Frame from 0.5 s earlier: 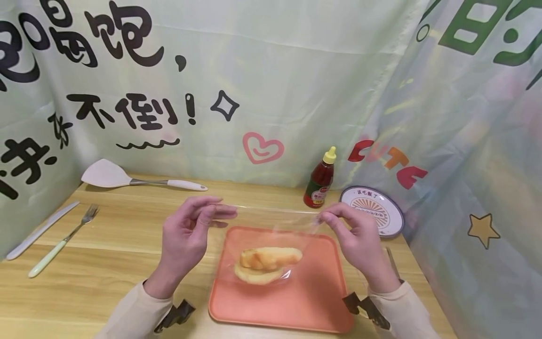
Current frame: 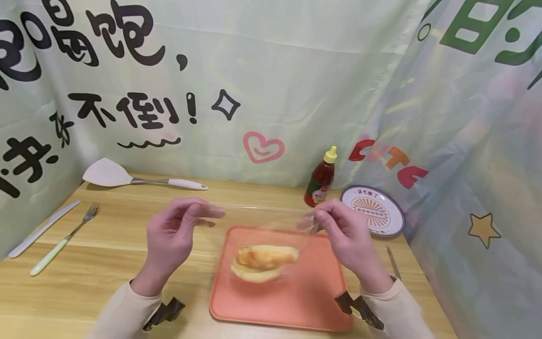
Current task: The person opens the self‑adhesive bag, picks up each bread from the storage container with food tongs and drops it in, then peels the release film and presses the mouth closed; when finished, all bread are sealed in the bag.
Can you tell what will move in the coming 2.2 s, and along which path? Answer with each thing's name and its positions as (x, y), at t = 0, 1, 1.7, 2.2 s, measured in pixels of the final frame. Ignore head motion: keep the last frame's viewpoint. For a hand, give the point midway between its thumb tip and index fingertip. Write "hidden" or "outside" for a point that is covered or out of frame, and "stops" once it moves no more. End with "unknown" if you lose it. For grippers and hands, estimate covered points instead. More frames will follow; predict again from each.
clear plastic bag of bread rolls: (263, 247) (158, 282) (177, 245) (178, 247)
left hand: (207, 206) (110, 217) (153, 191) (160, 212)
right hand: (317, 217) (215, 250) (222, 203) (226, 211)

